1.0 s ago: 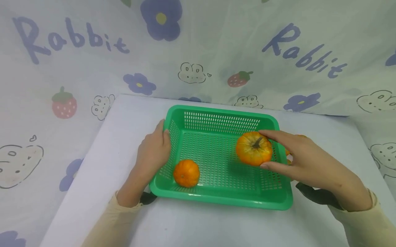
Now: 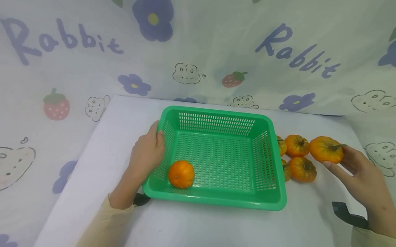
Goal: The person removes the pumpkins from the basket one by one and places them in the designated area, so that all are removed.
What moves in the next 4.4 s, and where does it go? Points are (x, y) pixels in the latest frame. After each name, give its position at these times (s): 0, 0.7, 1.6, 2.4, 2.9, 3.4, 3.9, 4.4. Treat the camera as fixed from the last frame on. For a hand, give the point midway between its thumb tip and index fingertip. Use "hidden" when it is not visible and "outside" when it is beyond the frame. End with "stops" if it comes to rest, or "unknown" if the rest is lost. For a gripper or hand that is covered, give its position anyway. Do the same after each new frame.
right hand: (332, 153) (334, 152) (329, 154) (329, 154) (328, 154) (326, 150) (298, 159) (255, 185)

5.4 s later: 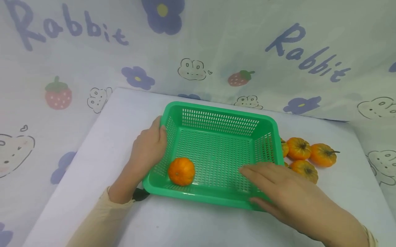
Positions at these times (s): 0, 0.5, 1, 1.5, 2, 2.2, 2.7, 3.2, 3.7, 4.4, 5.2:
small orange pumpkin: (181, 172) (181, 172) (181, 172) (177, 163) (182, 152) (185, 149) (188, 153) (189, 153) (187, 150) (186, 142) (203, 143)
right hand: (240, 189) (200, 186) (172, 177) (171, 165) (173, 148) (177, 144) (184, 154) (185, 154) (183, 151) (183, 142) (202, 143)

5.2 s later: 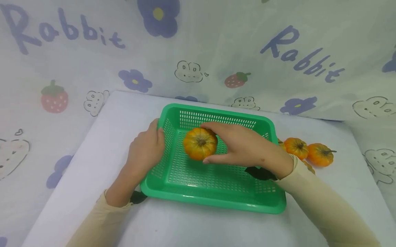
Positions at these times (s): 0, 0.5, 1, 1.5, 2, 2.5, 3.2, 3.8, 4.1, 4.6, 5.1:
small orange pumpkin: (200, 144) (239, 151) (294, 156) (322, 163) (336, 168) (335, 170) (327, 173) stops
right hand: (199, 144) (238, 152) (294, 161) (323, 164) (340, 168) (341, 174) (331, 175) stops

